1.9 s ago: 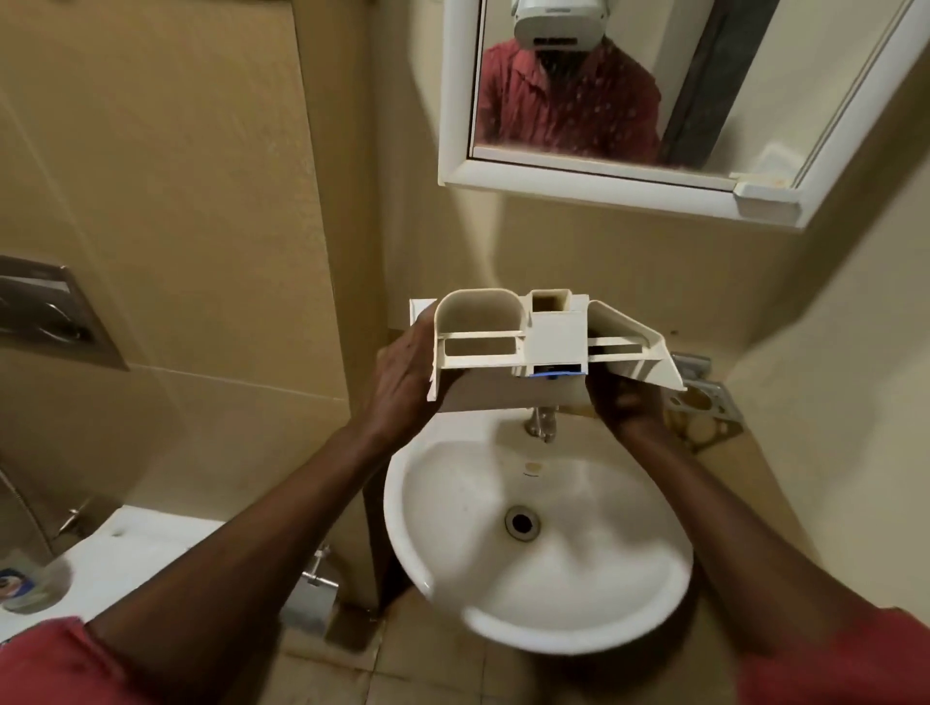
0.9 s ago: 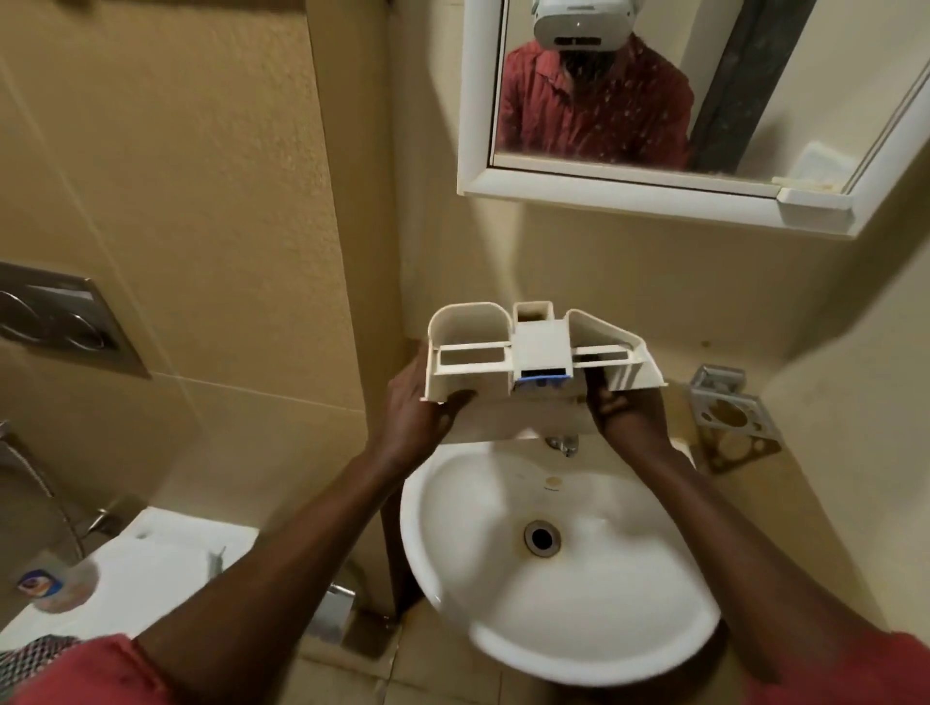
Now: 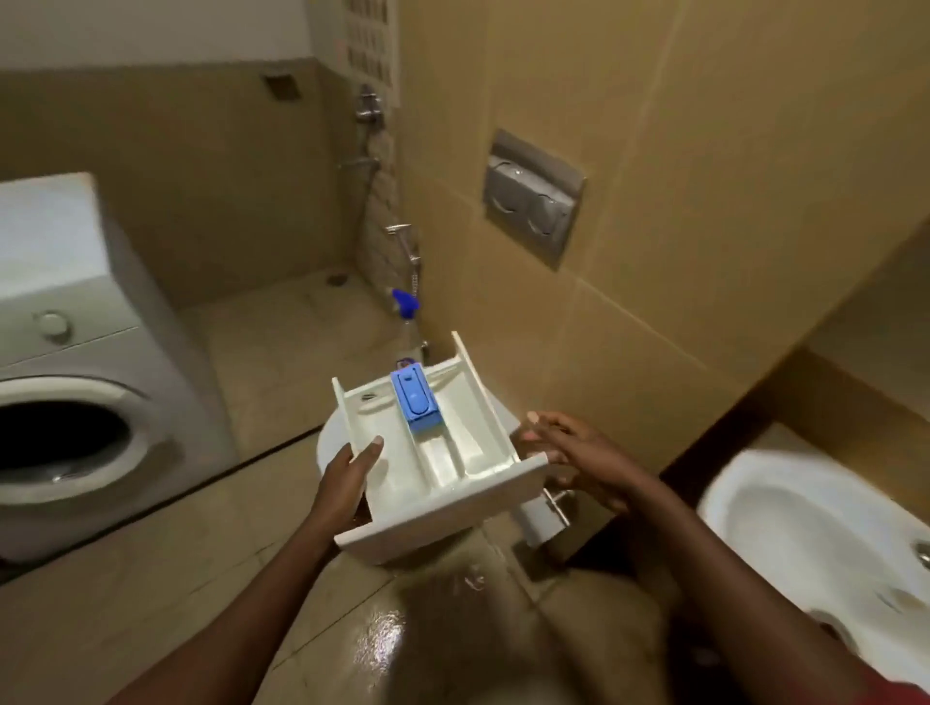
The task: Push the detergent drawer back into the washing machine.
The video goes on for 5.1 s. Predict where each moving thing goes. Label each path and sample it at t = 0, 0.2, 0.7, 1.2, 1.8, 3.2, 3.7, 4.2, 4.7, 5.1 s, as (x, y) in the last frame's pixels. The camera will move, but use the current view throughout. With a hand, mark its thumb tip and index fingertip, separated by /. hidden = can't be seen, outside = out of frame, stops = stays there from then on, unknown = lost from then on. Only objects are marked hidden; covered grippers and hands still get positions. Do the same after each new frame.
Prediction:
white detergent drawer with blue insert: (433, 458) (353, 472) (190, 461) (99, 438) outside outside outside outside outside outside
left hand: (386, 434)/(385, 431) (292, 468)/(300, 465) (151, 502)/(192, 504) (99, 500)/(113, 493) outside outside outside outside outside outside
right hand: (527, 419)/(521, 425) (452, 402)/(448, 411) (247, 435)/(261, 428) (132, 388)/(135, 376) outside outside outside outside outside outside

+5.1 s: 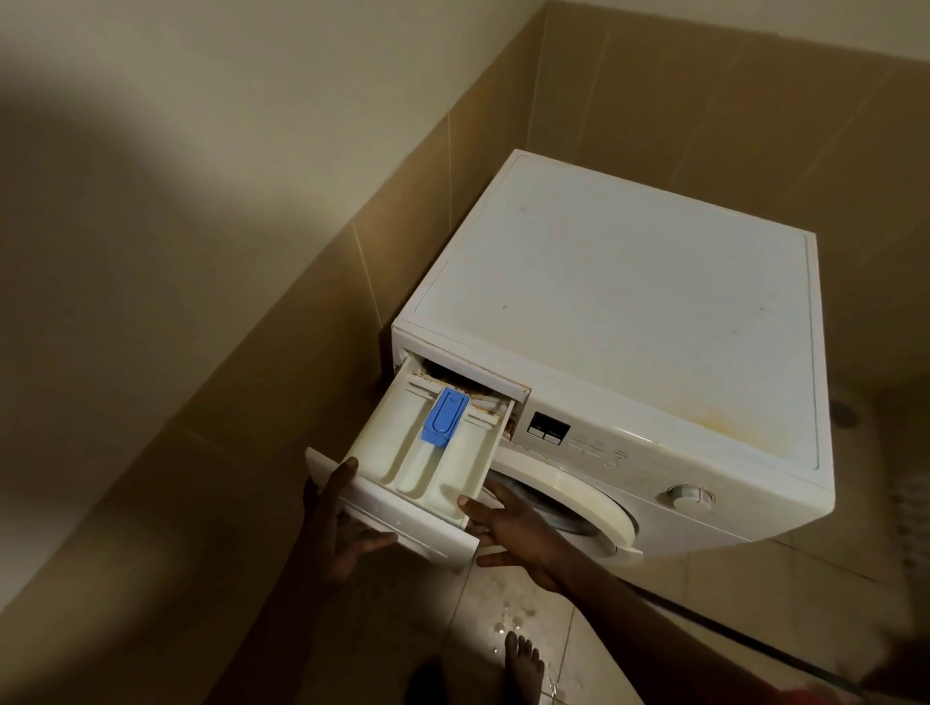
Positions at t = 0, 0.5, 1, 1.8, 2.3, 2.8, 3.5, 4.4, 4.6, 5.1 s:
white detergent drawer with blue insert: (416, 465) (419, 455) (425, 444) (433, 425) (441, 412) (450, 382) (459, 379) (462, 386) (461, 385) (444, 410)
left hand: (396, 505)/(363, 462) (372, 478)/(355, 447) (375, 439)/(360, 437) (383, 427)/(375, 427) (404, 391)/(401, 399) (429, 358)/(440, 377) (444, 369)/(442, 390) (456, 362)/(467, 372) (455, 363)/(465, 370) (432, 409)/(432, 411)
right hand: (461, 504)/(470, 474) (451, 505)/(478, 467) (467, 476)/(477, 465) (474, 487)/(474, 485) (487, 447)/(512, 433) (511, 402)/(542, 359) (524, 366)/(542, 345) (521, 390)/(559, 339) (521, 389)/(558, 339) (544, 358)/(558, 340)

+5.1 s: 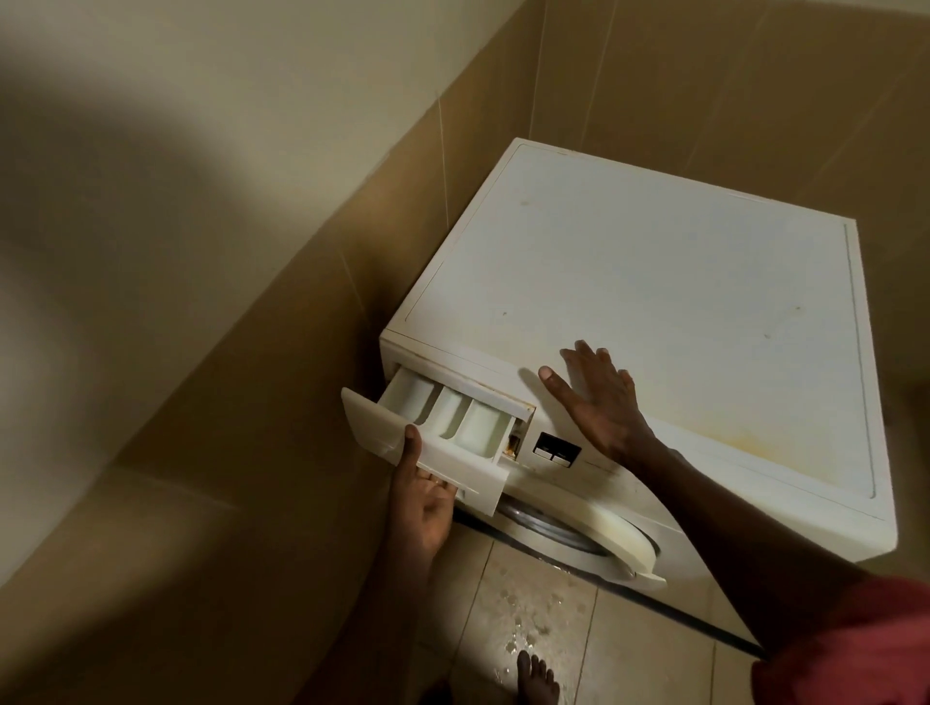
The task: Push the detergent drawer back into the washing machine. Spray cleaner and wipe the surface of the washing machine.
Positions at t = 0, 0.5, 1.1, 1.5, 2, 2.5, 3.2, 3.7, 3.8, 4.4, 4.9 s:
white detergent drawer with blue insert: (434, 435) (419, 466) (428, 445) (439, 426) (451, 404) (454, 401) (450, 414) stops
left hand: (421, 434)/(424, 432) (388, 487)/(407, 480) (411, 455)/(420, 445) (429, 413)/(436, 413) (443, 383)/(458, 382) (442, 377)/(456, 390) (555, 346)/(521, 331) (805, 435)/(777, 406) (855, 468)/(831, 437) outside outside
right hand: (547, 374)/(563, 350) (546, 378)/(563, 352) (546, 377)/(562, 352) (550, 376)/(560, 352) (549, 373)/(559, 350) (553, 374)/(559, 352) (710, 421)/(724, 376) outside outside outside outside

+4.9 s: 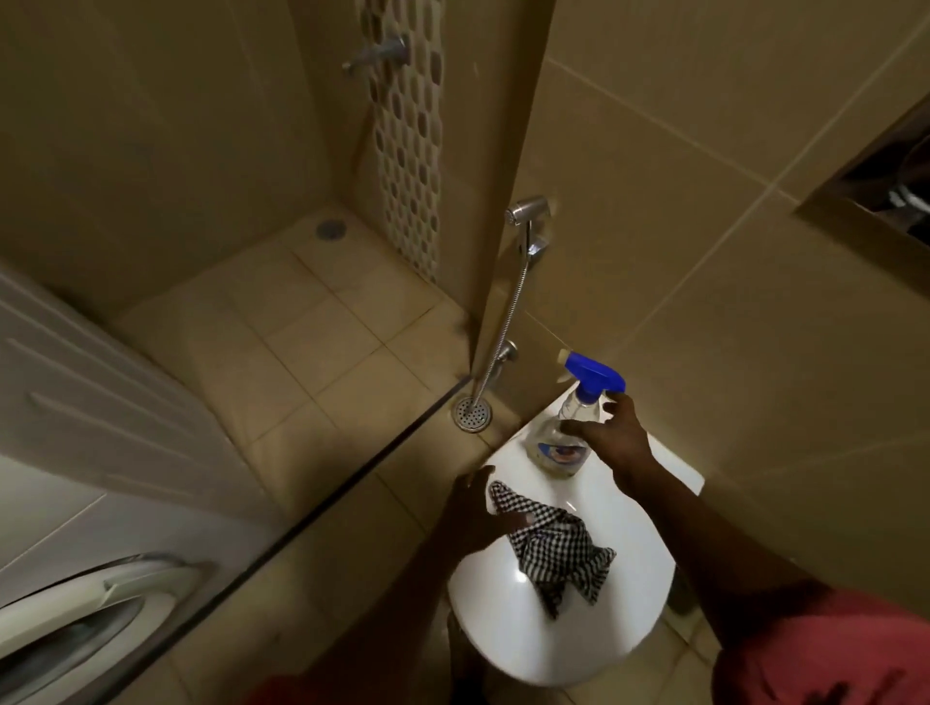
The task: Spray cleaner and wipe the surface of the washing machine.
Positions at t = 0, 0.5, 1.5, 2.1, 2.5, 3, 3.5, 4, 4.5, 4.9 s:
clear spray bottle with blue nozzle: (571, 424) (572, 421) (521, 416) (65, 586) outside outside outside outside outside outside
black-and-white checkered cloth: (554, 547) (554, 547) (555, 503) (281, 370) outside outside outside outside outside outside
left hand: (535, 522)/(489, 466) (539, 444)/(513, 401) (537, 357)/(501, 345) (41, 475)/(14, 503) outside outside outside outside outside outside
right hand: (560, 425)/(600, 393) (567, 443)/(594, 415) (541, 480)/(557, 488) (238, 364)/(269, 351) outside outside outside outside outside outside

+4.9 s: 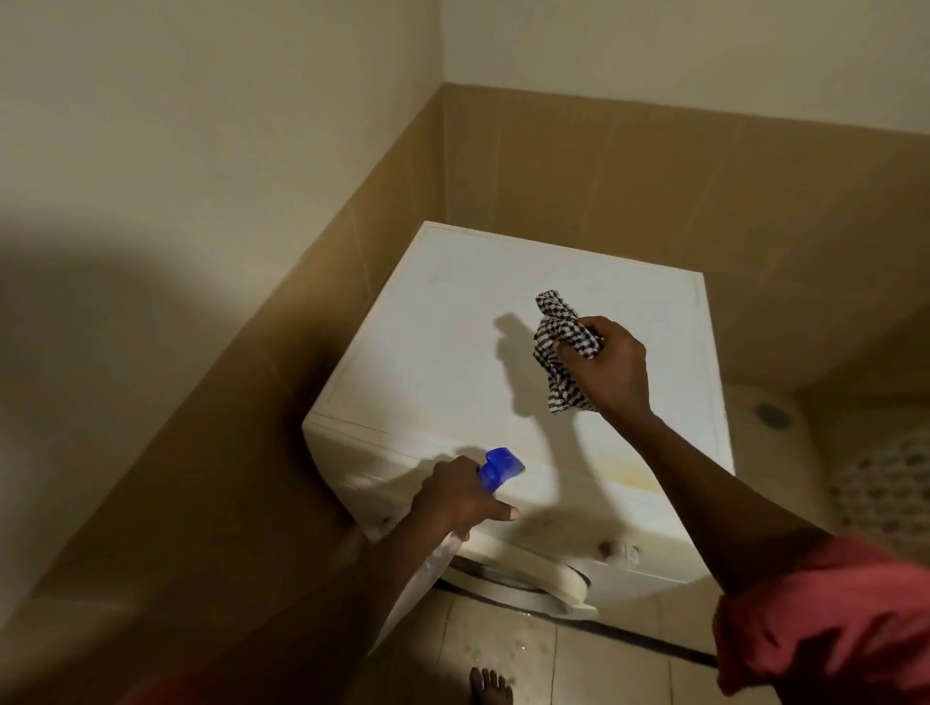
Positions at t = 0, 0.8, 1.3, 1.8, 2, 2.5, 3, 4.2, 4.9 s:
clear spray bottle with blue nozzle: (442, 552) (562, 584) (431, 570) (362, 581) (364, 575) (386, 574) (414, 569) (346, 579) (484, 593)
black-and-white checkered cloth: (564, 350) (748, 483) (658, 507) (650, 505) (636, 499) (689, 519) (691, 521) (564, 482) (695, 513)
left hand: (519, 514)/(480, 492) (675, 556)/(643, 533) (507, 503)/(490, 502) (430, 499)/(413, 498) (427, 494)/(412, 495) (449, 498)/(439, 497) (480, 499)/(465, 497) (399, 496)/(387, 498) (574, 516)/(540, 510)
right hand: (560, 344)/(569, 327) (747, 460)/(766, 466) (612, 506)/(627, 478) (611, 497)/(625, 477) (609, 509)/(626, 471) (663, 525)/(687, 496) (672, 523)/(700, 498) (540, 507)/(543, 473) (694, 515)/(701, 486)

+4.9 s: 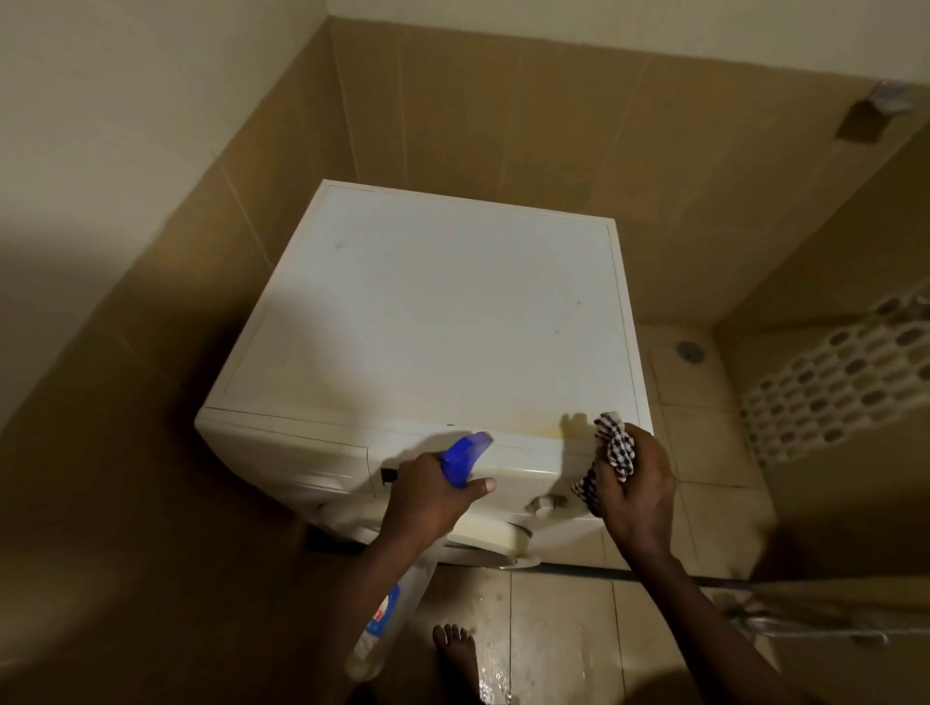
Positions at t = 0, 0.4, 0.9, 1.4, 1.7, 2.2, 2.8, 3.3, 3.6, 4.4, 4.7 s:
clear spray bottle with blue nozzle: (410, 570) (402, 576) (362, 581) (336, 594) (335, 591) (344, 595) (326, 597) (312, 604) (296, 610) (281, 613) (272, 610)
black-and-white checkered cloth: (609, 456) (550, 444) (517, 463) (492, 431) (486, 437) (482, 441) (449, 429) (443, 432) (434, 442) (411, 430) (401, 428)
left hand: (495, 478)/(463, 477) (482, 494)/(459, 483) (429, 495)/(409, 495) (407, 505)/(384, 504) (404, 503)/(381, 503) (412, 506)/(386, 494) (386, 499)/(365, 497) (373, 509)/(351, 512) (357, 512)/(336, 512) (336, 506)/(316, 508) (328, 506)/(309, 509)
right hand: (608, 459)/(614, 429) (521, 462)/(524, 429) (504, 497)/(489, 455) (486, 460)/(471, 428) (479, 465)/(463, 434) (470, 471)/(459, 435) (441, 455)/(428, 419) (437, 466)/(420, 428) (428, 476)/(405, 435) (399, 460)/(385, 425) (391, 454)/(374, 424)

